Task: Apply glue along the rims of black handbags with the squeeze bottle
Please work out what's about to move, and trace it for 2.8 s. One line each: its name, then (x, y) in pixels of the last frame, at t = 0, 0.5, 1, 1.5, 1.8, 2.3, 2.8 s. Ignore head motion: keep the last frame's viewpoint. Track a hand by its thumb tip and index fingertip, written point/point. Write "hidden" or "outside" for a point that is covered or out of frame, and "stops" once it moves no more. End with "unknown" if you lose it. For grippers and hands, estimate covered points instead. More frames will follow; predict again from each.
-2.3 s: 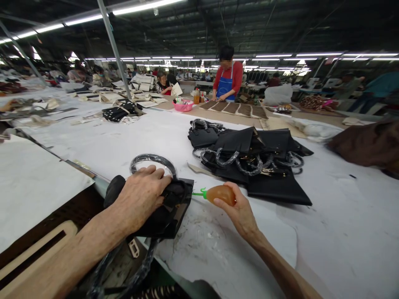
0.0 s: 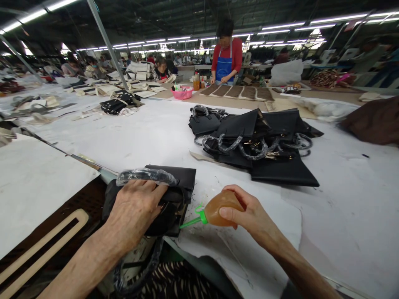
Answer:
amber squeeze bottle with green nozzle: (223, 208) (225, 210) (225, 219) (225, 206) (224, 197) (216, 194) (206, 198)
black handbag with wrapped handles: (157, 206) (157, 206) (156, 206) (156, 207) (156, 206) (156, 204) (155, 196)
left hand: (152, 201)/(163, 193) (152, 202)/(163, 193) (153, 201)/(163, 194) (155, 201)/(163, 193) (153, 202)/(164, 192) (155, 196)/(165, 187) (157, 181)/(163, 176)
right hand: (221, 209)/(222, 196) (226, 205)/(225, 200) (225, 213)/(225, 210) (224, 205)/(229, 193) (220, 200)/(228, 186) (214, 199)/(216, 184) (212, 201)/(201, 202)

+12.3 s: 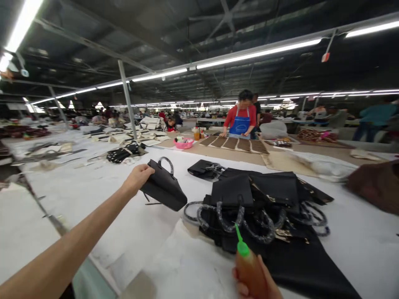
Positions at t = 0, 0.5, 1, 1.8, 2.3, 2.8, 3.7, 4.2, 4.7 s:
amber squeeze bottle with green nozzle: (250, 271) (265, 282) outside outside outside hidden (225, 236) (219, 218) (212, 217)
black handbag with wrapped handles: (164, 188) outside outside (59, 270) hidden hidden outside outside outside
left hand: (155, 172)/(151, 176) outside outside (67, 223)/(72, 235) unknown
right hand: (252, 255)/(235, 272) (269, 267)/(250, 268) outside outside outside/(279, 282) unknown

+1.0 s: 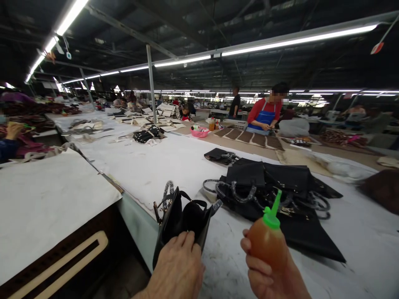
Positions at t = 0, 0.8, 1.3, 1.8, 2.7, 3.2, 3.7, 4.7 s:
amber squeeze bottle with green nozzle: (267, 243) (296, 242) (313, 224) (363, 226) (252, 185) (245, 178) (240, 177) (263, 214)
black handbag with wrapped handles: (182, 226) (167, 180) hidden hidden (229, 241) (218, 226) (217, 226) (213, 258)
left hand: (195, 265)/(196, 256) (163, 161)/(161, 170) unknown
right hand: (273, 236)/(250, 234) (301, 235)/(273, 228) (315, 218)/(285, 210) (339, 228)/(296, 198) (268, 178)/(241, 179) (261, 170)/(243, 172) (252, 168)/(238, 168) (277, 196)/(247, 201)

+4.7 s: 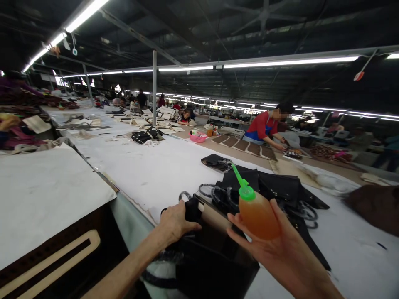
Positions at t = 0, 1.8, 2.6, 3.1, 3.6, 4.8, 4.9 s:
amber squeeze bottle with green nozzle: (257, 216) (260, 231) (243, 225) (241, 225) (238, 235) stops
black handbag with wrapped handles: (209, 257) (155, 257) (167, 264) (167, 269) (167, 269) (167, 273) (167, 273)
left hand: (199, 226)/(185, 207) (177, 213)/(181, 214) (190, 222)/(193, 224) (190, 224)/(192, 225) stops
right hand: (271, 200)/(244, 204) (269, 219)/(251, 213) (241, 228)/(246, 211) (240, 231)/(242, 213) (238, 242)/(236, 223) (240, 241)/(240, 222) (239, 241)/(239, 222)

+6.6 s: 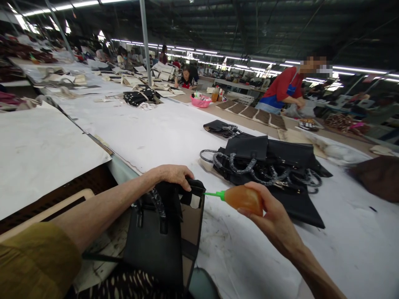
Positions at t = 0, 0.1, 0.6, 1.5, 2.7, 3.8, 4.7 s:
amber squeeze bottle with green nozzle: (243, 200) (242, 201) (241, 212) (239, 242) (246, 198) (235, 199) (236, 207)
black handbag with wrapped handles: (163, 233) (163, 234) (163, 233) (163, 233) (173, 199) (168, 212) (166, 222)
left hand: (189, 191)/(191, 189) (189, 192)/(191, 189) (189, 192)/(191, 189) (188, 193)/(189, 191) (198, 175)/(199, 173) (194, 188)/(194, 185) (187, 194)/(193, 192)
right hand: (239, 206)/(244, 189) (239, 208)/(244, 190) (238, 219)/(242, 200) (236, 252)/(236, 227) (247, 199)/(251, 187) (234, 200)/(238, 190) (233, 207)/(236, 196)

